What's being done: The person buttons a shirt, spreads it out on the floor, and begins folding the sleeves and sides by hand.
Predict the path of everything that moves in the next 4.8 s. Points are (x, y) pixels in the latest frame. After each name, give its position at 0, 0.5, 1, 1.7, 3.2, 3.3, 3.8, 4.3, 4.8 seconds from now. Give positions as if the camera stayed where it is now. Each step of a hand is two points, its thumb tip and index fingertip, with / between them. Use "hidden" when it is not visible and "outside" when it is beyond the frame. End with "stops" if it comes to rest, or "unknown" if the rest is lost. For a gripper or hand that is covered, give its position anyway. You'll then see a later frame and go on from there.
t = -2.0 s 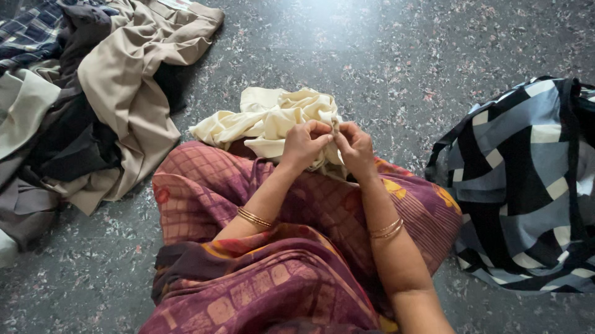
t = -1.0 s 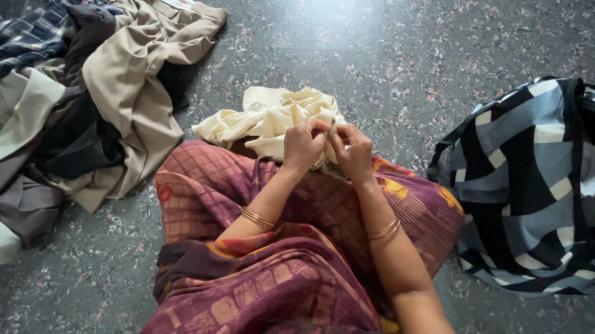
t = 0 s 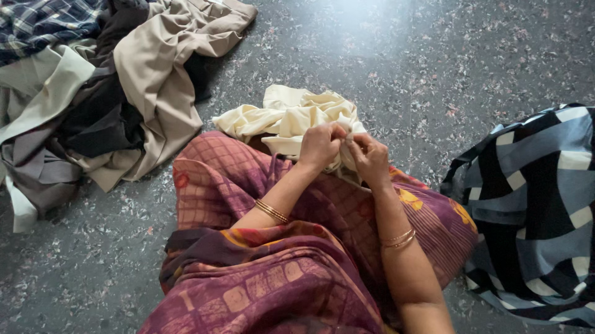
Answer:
cream shirt: (293, 123) (292, 123) (291, 124) (293, 123) (325, 129) (328, 131) (317, 130) (302, 124) (304, 122)
left hand: (340, 136)/(344, 133) (342, 138)/(342, 135) (340, 139)/(343, 137) (343, 137)/(339, 137) (323, 120)/(321, 118) (329, 124)/(326, 123) (312, 108)/(312, 104) (349, 137)/(343, 136) (354, 142)/(350, 135)
right hand: (350, 140)/(350, 136) (348, 140)/(352, 138) (349, 146)/(352, 141) (348, 144)/(353, 141) (375, 130)/(371, 127) (375, 131)/(371, 129) (363, 139)/(365, 135) (354, 144)/(353, 143) (359, 136)/(358, 136)

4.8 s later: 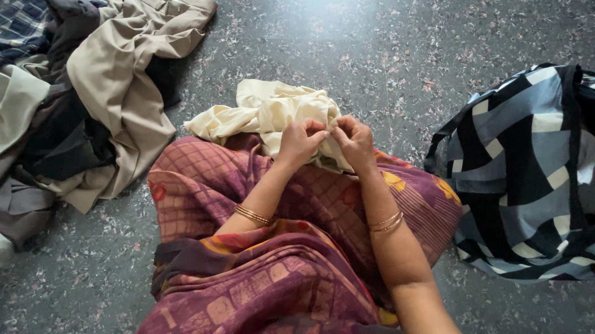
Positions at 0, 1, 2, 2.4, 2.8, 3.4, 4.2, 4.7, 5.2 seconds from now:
cream shirt: (274, 118) (271, 118) (270, 119) (267, 119) (297, 131) (297, 127) (371, 31) (361, 80) (304, 103)
left hand: (326, 133)/(323, 126) (316, 129)/(314, 129) (318, 128)/(314, 127) (315, 121)/(314, 119) (300, 102)/(298, 98) (299, 84)/(298, 76) (273, 118)/(259, 89) (219, 72)/(231, 58) (288, 83)/(297, 79)
right hand: (331, 127)/(330, 127) (323, 131)/(327, 127) (324, 136)/(327, 133) (325, 132)/(323, 130) (336, 125)/(334, 128) (318, 157)/(318, 143) (403, 13)/(401, 8) unknown

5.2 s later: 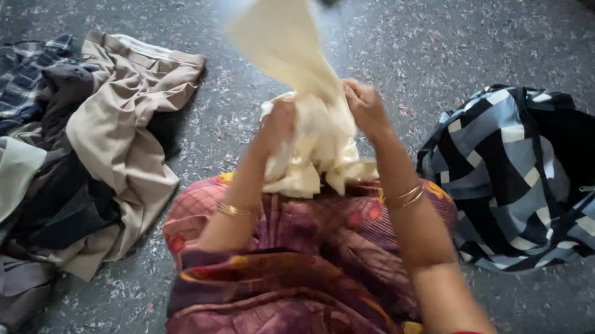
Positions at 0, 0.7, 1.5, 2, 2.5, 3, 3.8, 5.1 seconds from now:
left hand: (296, 114)/(303, 110) (327, 122)/(326, 118) (344, 136)/(339, 129) (318, 121)/(314, 107) (343, 133)/(334, 118) (333, 128)/(334, 130) stops
right hand: (342, 90)/(332, 92) (332, 138)/(334, 123) (343, 130)/(347, 117) (359, 124)/(361, 117) (346, 130)/(340, 129) (338, 136)/(341, 127) (337, 134)/(338, 126) (340, 131)/(341, 127)

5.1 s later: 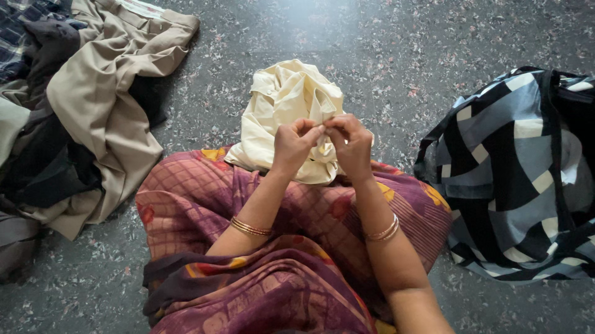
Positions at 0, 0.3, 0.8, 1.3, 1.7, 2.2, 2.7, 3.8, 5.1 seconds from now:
left hand: (319, 126)/(320, 126) (302, 121)/(305, 112) (320, 134)/(320, 132) (315, 130)/(322, 116) (316, 128)/(319, 117) (314, 125)/(313, 117) (310, 125)/(313, 106) (318, 130)/(317, 122) (310, 132)/(312, 123)
right hand: (330, 128)/(330, 123) (340, 126)/(339, 122) (329, 132)/(327, 121) (343, 122)/(345, 121) (327, 131)/(330, 125) (322, 134)/(325, 127) (320, 134)/(323, 126) (320, 133)/(323, 114) (326, 131)/(325, 120)

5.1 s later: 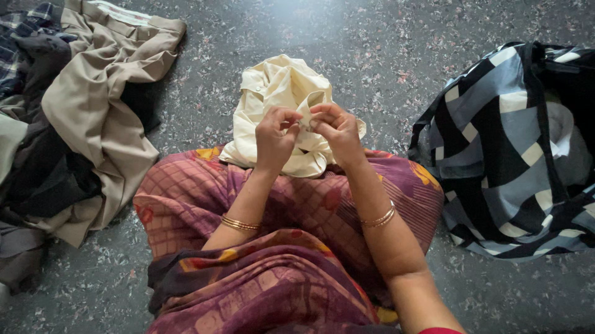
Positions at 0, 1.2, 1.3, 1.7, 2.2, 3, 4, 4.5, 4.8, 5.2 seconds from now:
cream shirt: (284, 108) (284, 109) (283, 109) (281, 107) (279, 108) (281, 109) (278, 109) (284, 116) (272, 108) (278, 110)
left hand: (297, 124)/(298, 115) (301, 129)/(295, 123) (298, 127)/(294, 122) (296, 128)/(293, 123) (298, 127)/(295, 122) (298, 129)/(295, 124) (293, 121)/(290, 122) (256, 93)/(263, 96) (151, 68)/(157, 65) (214, 95)/(208, 85)
right hand: (313, 123)/(311, 112) (304, 127)/(304, 117) (306, 128)/(304, 117) (304, 127)/(301, 119) (303, 125)/(304, 123) (307, 125)/(304, 122) (299, 129)/(298, 120) (345, 105)/(354, 88) (358, 117)/(367, 106) (348, 94)/(351, 83)

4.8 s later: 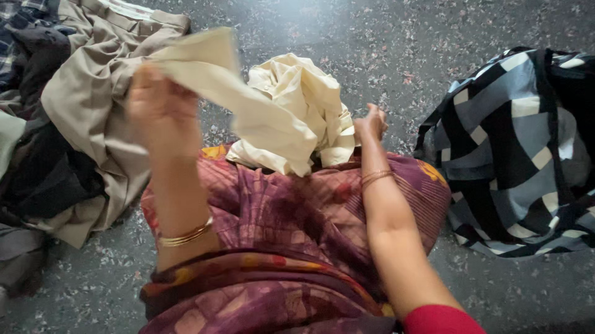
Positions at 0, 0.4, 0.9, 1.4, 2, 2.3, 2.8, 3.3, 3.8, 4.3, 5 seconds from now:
cream shirt: (284, 113) (284, 112) (254, 120) (230, 138) (209, 146) (216, 152) (229, 135) (270, 124) (281, 126) (281, 122) (280, 120)
left hand: (158, 73)/(163, 69) (220, 97)/(213, 88) (273, 107)/(282, 105) (197, 127)/(229, 106) (193, 117)/(211, 104) (160, 109)/(188, 91) (161, 89)/(162, 89) (299, 100)/(307, 80) (314, 98)/(310, 92) (315, 102)/(314, 95) (314, 107)/(314, 100)
right hand: (362, 117)/(371, 106) (355, 95)/(358, 84) (278, 93)/(286, 48) (260, 93)/(265, 45) (210, 104)/(199, 74) (205, 84)/(212, 75) (286, 59)/(289, 52) (323, 97)/(327, 93) (327, 99)/(331, 93) (326, 104)/(333, 98) (331, 112)/(326, 106)

